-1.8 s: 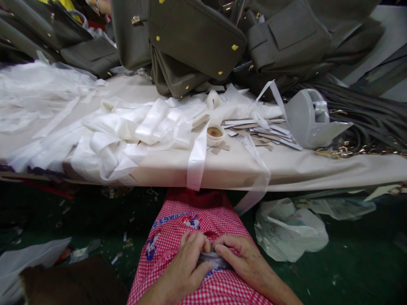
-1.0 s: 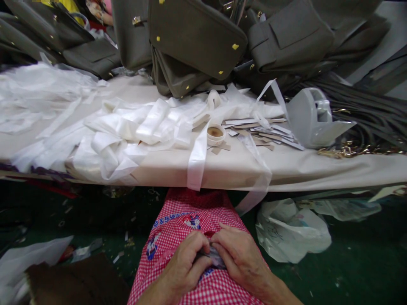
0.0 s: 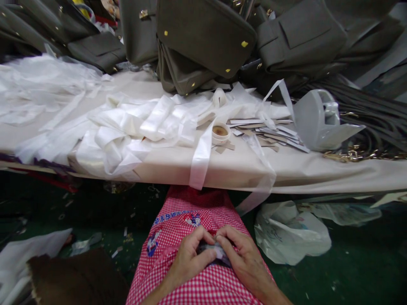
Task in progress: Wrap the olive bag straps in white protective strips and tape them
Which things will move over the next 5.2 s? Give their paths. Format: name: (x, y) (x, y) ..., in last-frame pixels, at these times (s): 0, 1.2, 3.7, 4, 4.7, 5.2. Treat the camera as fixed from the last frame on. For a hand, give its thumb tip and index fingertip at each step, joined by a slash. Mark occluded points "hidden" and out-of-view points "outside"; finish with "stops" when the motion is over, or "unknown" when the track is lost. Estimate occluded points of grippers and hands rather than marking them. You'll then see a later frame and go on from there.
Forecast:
coiled olive strap in white wrap: (215, 252) (220, 252) hidden hidden (217, 155) (216, 153)
right hand: (218, 238)/(217, 250) (218, 251)/(218, 255) (349, 129)/(351, 139) (353, 122)/(340, 142) (224, 167)/(228, 180) (222, 164)/(229, 180)

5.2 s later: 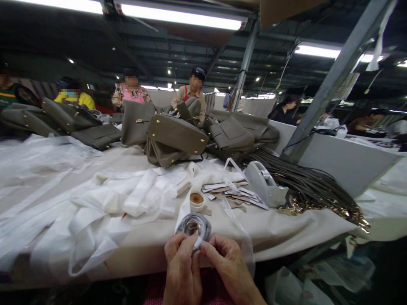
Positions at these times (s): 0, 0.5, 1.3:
coiled olive strap in white wrap: (194, 230) (191, 233) (194, 248)
left hand: (193, 253)/(196, 238) (188, 253)/(192, 243) (188, 263)/(192, 254)
right hand: (200, 241)/(209, 258) (201, 254)/(197, 254) (196, 265)/(196, 254)

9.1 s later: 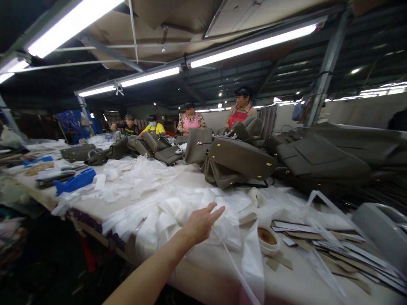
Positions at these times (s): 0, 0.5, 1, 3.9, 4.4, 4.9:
white protective strip: (234, 267) (199, 228) (207, 207) hidden hidden hidden
left hand: (208, 228)/(224, 213) (175, 183)/(175, 183) (205, 201)/(214, 202) unknown

